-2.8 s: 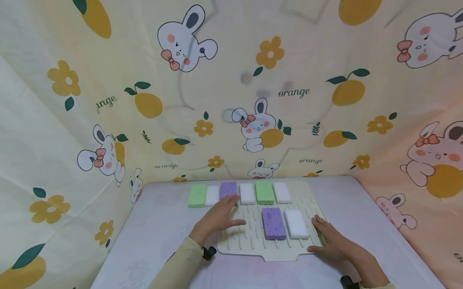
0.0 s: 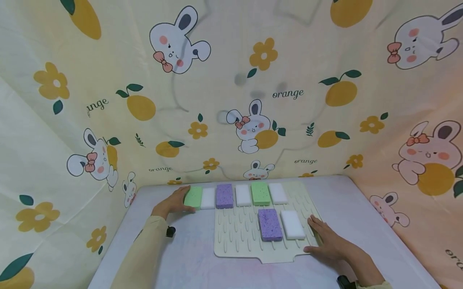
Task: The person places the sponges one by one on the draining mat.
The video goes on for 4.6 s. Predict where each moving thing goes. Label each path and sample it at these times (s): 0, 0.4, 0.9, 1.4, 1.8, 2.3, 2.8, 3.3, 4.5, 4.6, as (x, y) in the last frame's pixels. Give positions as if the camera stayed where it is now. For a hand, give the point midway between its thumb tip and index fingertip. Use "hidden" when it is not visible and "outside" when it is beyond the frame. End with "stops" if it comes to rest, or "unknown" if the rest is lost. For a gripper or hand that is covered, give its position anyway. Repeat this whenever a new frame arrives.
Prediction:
green sponge: (193, 197) (190, 198) (190, 199) (202, 202) (210, 205) (223, 213) (235, 219) (243, 222) (247, 224) (247, 225)
left hand: (197, 198) (194, 197) (195, 198) (205, 202) (213, 205) (227, 213) (239, 220) (247, 222) stops

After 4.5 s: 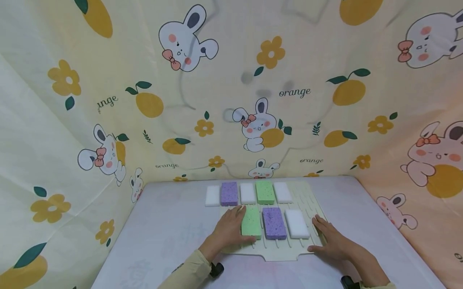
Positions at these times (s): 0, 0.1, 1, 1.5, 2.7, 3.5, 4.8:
white sponge: (213, 195) (213, 195) (213, 195) (213, 195) hidden (213, 195) (219, 208)
left hand: (254, 222) (253, 222) (236, 207) (223, 199) unknown

